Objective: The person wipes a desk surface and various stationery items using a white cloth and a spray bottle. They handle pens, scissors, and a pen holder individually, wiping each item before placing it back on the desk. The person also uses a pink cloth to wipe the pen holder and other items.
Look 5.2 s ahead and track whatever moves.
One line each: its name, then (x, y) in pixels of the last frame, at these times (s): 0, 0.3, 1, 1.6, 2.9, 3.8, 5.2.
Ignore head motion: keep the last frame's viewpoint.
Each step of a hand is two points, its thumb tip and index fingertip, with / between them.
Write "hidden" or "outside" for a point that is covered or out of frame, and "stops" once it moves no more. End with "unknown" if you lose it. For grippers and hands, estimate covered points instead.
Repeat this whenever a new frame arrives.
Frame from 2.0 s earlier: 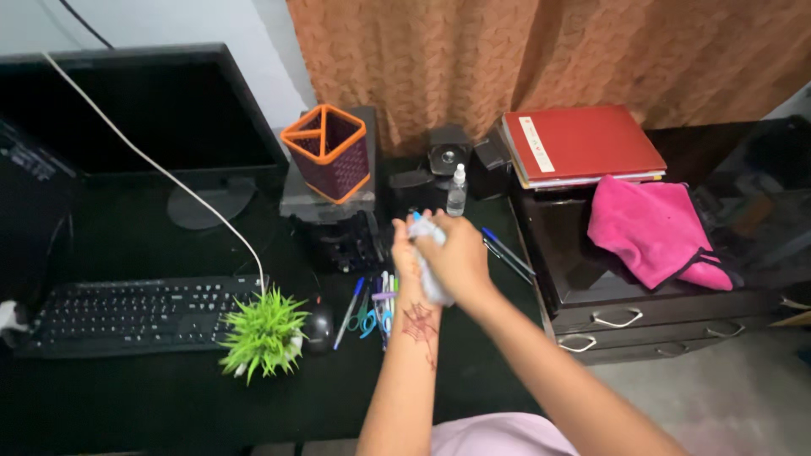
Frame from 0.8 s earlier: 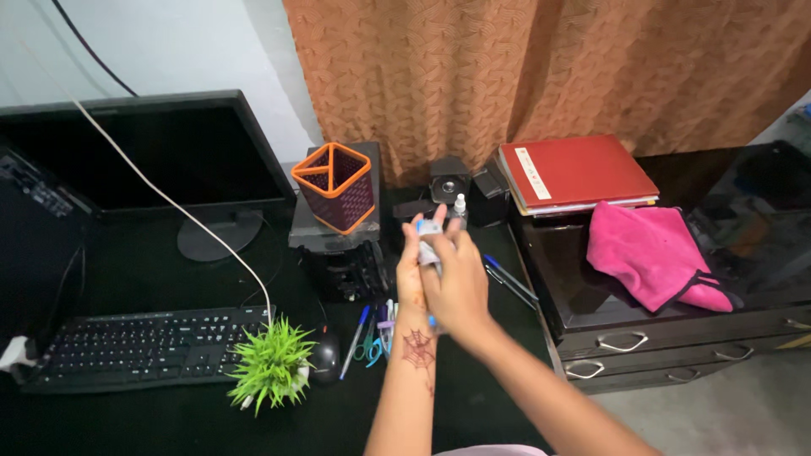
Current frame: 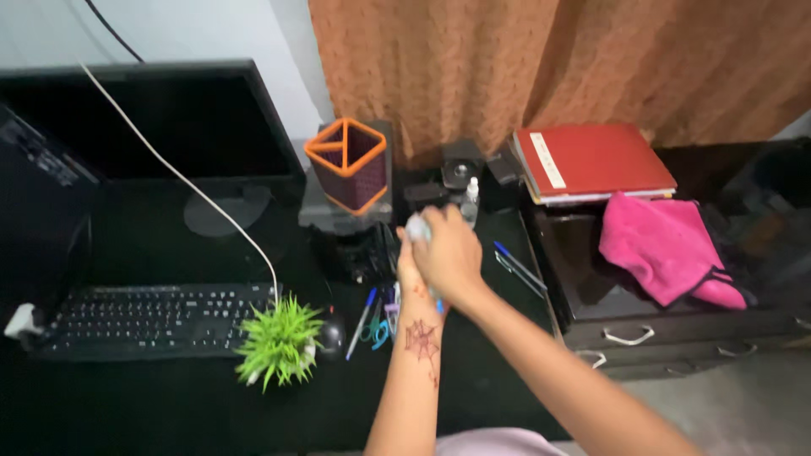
white cloth: (418, 229) (412, 273) (520, 261) (472, 314) (581, 270) (537, 202) (490, 234)
light blue pen: (435, 294) (406, 250) hidden hidden hidden hidden hidden
black pen: (518, 276) (518, 276) (518, 276) (518, 276) (526, 291) hidden hidden
left hand: (402, 235)/(427, 225) (400, 240)/(410, 234) (417, 308)/(413, 288) (428, 309)/(429, 303) (522, 286)/(516, 279) (516, 223)/(522, 212) (440, 229)/(453, 215)
right hand: (415, 233)/(422, 221) (412, 282)/(416, 261) (519, 246)/(525, 234) (455, 311)/(457, 295) (579, 249)/(581, 252) (540, 212)/(537, 199) (489, 254)/(490, 219)

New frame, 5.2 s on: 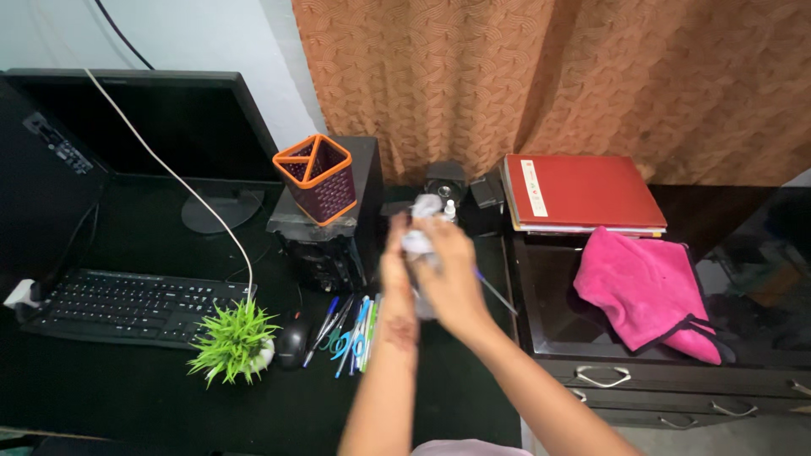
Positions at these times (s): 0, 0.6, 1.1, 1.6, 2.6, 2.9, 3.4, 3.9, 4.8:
white cloth: (422, 241) (405, 265) (454, 288) (498, 266) (524, 255) (496, 233) (426, 220) (428, 255) (424, 216)
blue-capped pen: (495, 291) (495, 291) hidden hidden hidden (488, 223) (455, 224) (413, 224) (463, 292)
left hand: (395, 231)/(411, 219) (384, 238)/(407, 227) (372, 277)/(346, 263) (411, 298)/(390, 272) (478, 274)/(461, 266) (484, 245)/(495, 242) (407, 230)/(438, 213) (388, 225)/(407, 203) (421, 233)/(450, 219)
right hand: (419, 260)/(424, 226) (405, 249)/(403, 235) (452, 260)/(449, 271) (498, 236)/(494, 246) (528, 223)/(523, 233) (498, 232)/(504, 210) (431, 225)/(434, 222) (425, 245)/(427, 230) (438, 224)/(438, 207)

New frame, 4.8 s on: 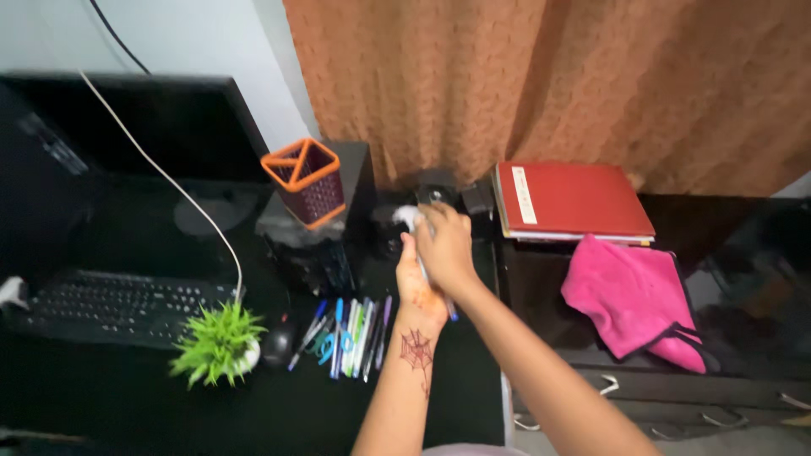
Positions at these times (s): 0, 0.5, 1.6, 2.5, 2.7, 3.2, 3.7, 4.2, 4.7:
white cloth: (407, 218) (400, 321) (410, 261) stops
pink cloth: (629, 299) (629, 299) (629, 299) (629, 299) (629, 299) (535, 270) (449, 211) (506, 314) (475, 346)
orange and purple pen holder: (305, 182) (305, 182) (305, 182) (305, 182) (305, 182) (311, 187) (390, 168) (469, 256) (441, 292)
bunch of pens and scissors: (345, 336) (345, 336) (350, 332) (366, 312) stops
purple pen: (384, 331) hidden (372, 315) hidden hidden hidden hidden hidden hidden
blue-capped pen: (441, 294) (363, 262) hidden hidden hidden hidden hidden hidden hidden
left hand: (403, 235)/(433, 221) (362, 256)/(359, 244) (338, 308)/(317, 306) (402, 314)/(381, 291) (426, 306)/(418, 291) (356, 208)/(329, 164) (398, 164)/(378, 155) (485, 239)/(474, 236) (442, 313)/(432, 262)
right hand: (418, 226)/(419, 209) (391, 305)/(398, 301) (380, 327)/(386, 314) (504, 266)/(511, 255) (538, 270)/(559, 244) (520, 232)/(523, 215) (450, 135)/(473, 107) (495, 204)/(480, 220) (471, 287)/(483, 269)

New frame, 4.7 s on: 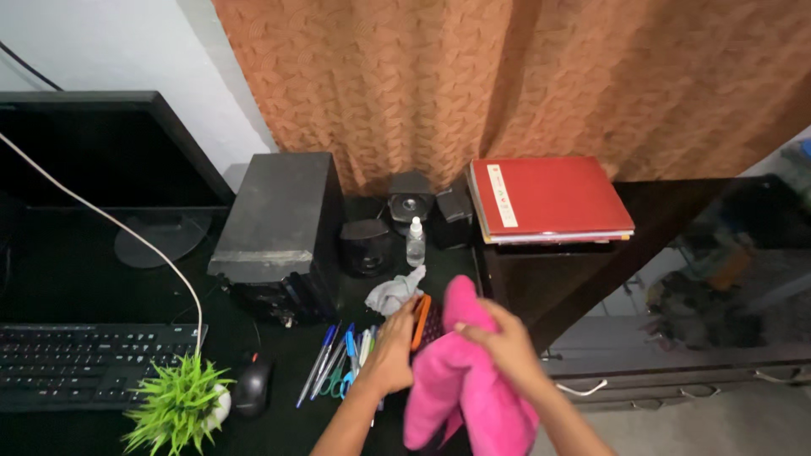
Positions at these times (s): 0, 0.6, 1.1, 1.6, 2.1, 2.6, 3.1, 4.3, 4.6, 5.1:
pink cloth: (469, 377) (441, 357) (483, 389) (496, 302) (483, 335) (511, 334) (492, 258) (500, 336) (490, 358) (591, 344)
orange and purple pen holder: (427, 323) (402, 324) (419, 319) (429, 329) (424, 326) (446, 318) (410, 241) (426, 312) (430, 329) (480, 294)
left hand: (432, 359)/(416, 301) (412, 338)/(401, 291) (395, 328)/(401, 279) (436, 378)/(412, 288) (431, 349)/(417, 292) (447, 335)/(434, 280) (431, 258)/(444, 247) (426, 341)/(446, 304) (432, 354)/(438, 289) (489, 328)/(458, 258)
right hand: (462, 327)/(472, 301) (429, 347)/(425, 313) (471, 381)/(456, 356) (484, 279)/(479, 250) (478, 348)/(446, 313) (473, 317)/(473, 282) (438, 289)/(456, 236) (476, 384)/(447, 347) (459, 344)/(449, 312) (608, 337)/(582, 307)

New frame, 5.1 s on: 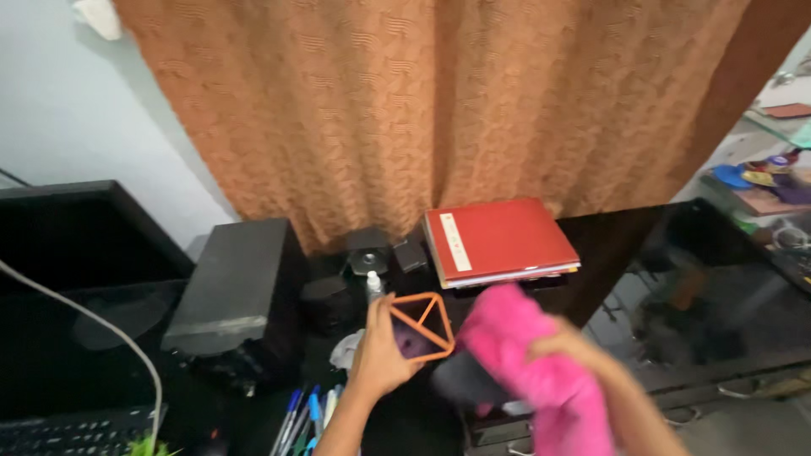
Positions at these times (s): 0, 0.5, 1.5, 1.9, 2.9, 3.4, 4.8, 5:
pink cloth: (535, 367) (580, 280) (505, 339) (355, 378) (351, 451) outside outside (486, 415)
orange and purple pen holder: (419, 328) (494, 285) stops
white pen with blue tip: hidden hidden hidden hidden (317, 435) hidden (368, 415) (392, 389)
left hand: (421, 360)/(387, 295) (500, 313)/(466, 255) (359, 379)/(350, 377) (333, 391)/(332, 393) (328, 347)/(348, 338) (333, 330)/(343, 313) (379, 391)/(381, 394) (397, 378)/(394, 370)
right hand: (535, 356)/(511, 330) (552, 297)/(552, 270) (507, 282)/(511, 283) (344, 314)/(365, 322) (305, 351)/(313, 333) (335, 383)/(341, 360) (427, 412)/(426, 388) (452, 349)/(451, 334)

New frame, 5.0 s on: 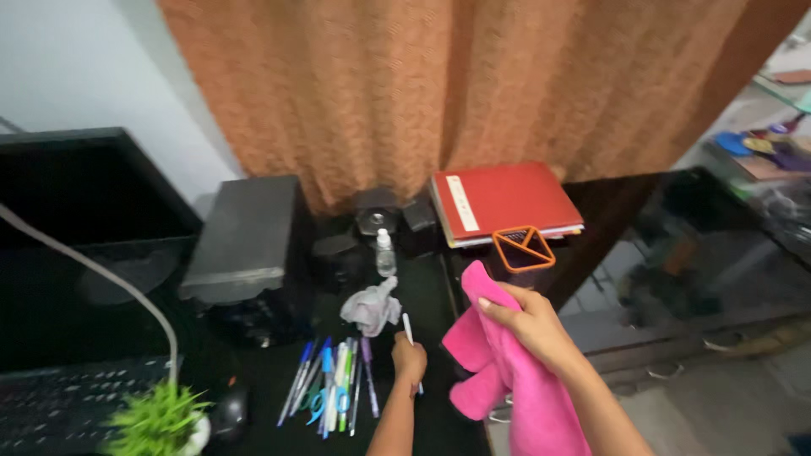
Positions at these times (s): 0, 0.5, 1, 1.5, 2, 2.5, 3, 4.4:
white cloth: (371, 307) (371, 307) (362, 299) (330, 296) stops
pink cloth: (517, 367) (510, 339) (489, 335) (468, 336) (488, 369) (537, 381) (540, 363) (522, 391)
bunch of pens and scissors: (328, 384) (328, 384) (328, 384) (319, 374) (355, 364) (375, 339) (411, 299) (400, 314)
purple pen: (370, 376) (370, 376) (370, 376) (370, 376) (373, 356) hidden hidden hidden
white pen with blue tip: (412, 350) (417, 314) (418, 343) (418, 343) (418, 343) (418, 343) (418, 343) (420, 371)
green pen: (346, 383) (346, 383) (350, 373) (354, 364) (358, 353) (385, 343) (420, 300) (444, 340)
left hand: (414, 341)/(409, 333) (424, 330)/(416, 325) (357, 303)/(362, 292) (350, 336)/(314, 321) (384, 379)/(336, 348) (385, 360)/(359, 325) (420, 313)/(394, 283) (416, 368)/(418, 363)
right hand: (484, 305)/(480, 292) (478, 284)/(478, 274) (459, 288)/(459, 277) (434, 279)/(433, 264) (457, 307)/(454, 295) (510, 316)/(507, 303) (514, 308)/(515, 293) (489, 317)/(487, 295)

